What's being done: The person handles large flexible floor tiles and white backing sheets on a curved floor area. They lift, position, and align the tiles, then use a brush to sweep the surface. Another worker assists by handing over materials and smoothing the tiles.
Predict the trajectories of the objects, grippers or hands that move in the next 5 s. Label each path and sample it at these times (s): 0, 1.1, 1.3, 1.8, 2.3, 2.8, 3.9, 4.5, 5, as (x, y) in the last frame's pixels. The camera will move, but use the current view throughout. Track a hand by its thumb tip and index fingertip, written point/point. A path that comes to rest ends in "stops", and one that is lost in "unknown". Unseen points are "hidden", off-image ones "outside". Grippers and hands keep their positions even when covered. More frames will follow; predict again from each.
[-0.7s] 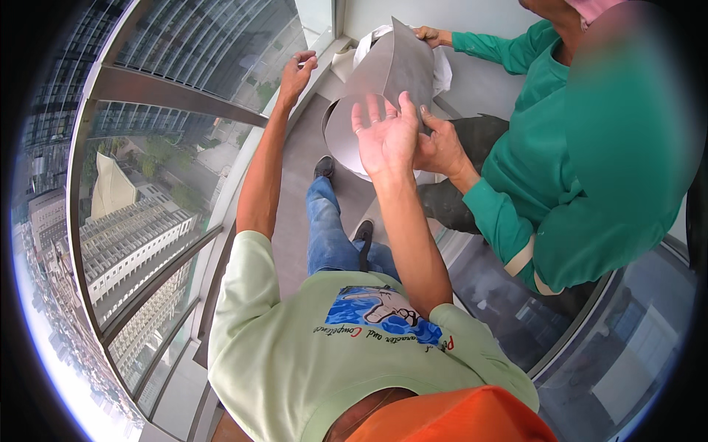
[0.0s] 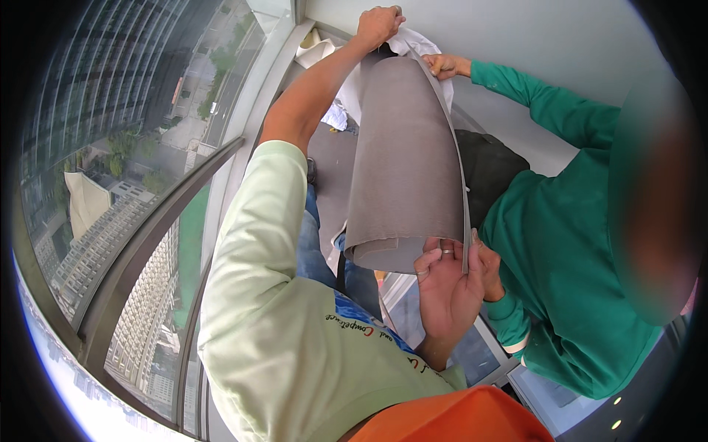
rolled gray flexible tile: (406, 164) (401, 162) (403, 158) (408, 160) (432, 139) (406, 131) (411, 131) (412, 104) (409, 100)
white woven sack: (371, 75) (363, 80) (363, 71) (354, 66) (364, 78) (363, 78) (361, 81) (355, 87) (357, 88)
left hand: (398, 31)/(401, 22) (417, 33)/(418, 23) (424, 30)/(428, 22) (428, 26)/(431, 23) (433, 26)/(432, 22) (434, 29)/(435, 25) (409, 60)/(417, 60) (405, 36)/(407, 36) (363, 66)/(368, 65)
right hand: (480, 250)/(476, 234) (458, 253)/(453, 229) (463, 248)/(456, 221) (479, 287)/(473, 254) (495, 249)/(483, 231) (475, 237)/(464, 220) (516, 154)/(483, 151) (480, 61)/(445, 63) (457, 61)/(429, 64)

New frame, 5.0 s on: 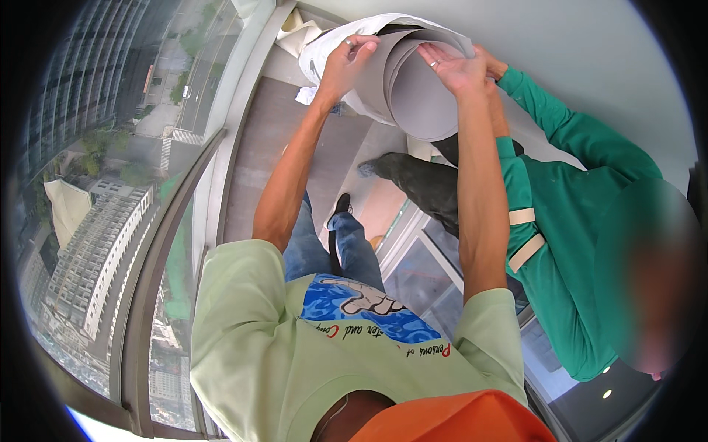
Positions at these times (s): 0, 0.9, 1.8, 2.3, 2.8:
rolled gray flexible tile: (416, 82) (413, 75) (421, 105) stops
left hand: (373, 47)/(376, 45) (289, 186)/(289, 184) (317, 276)/(315, 271) (343, 302)/(339, 296) (351, 343)/(346, 339)
right hand: (470, 45)/(438, 45) (481, 75)/(450, 65) (412, 253)/(410, 247) (401, 253)/(397, 245) (356, 312)/(348, 301)

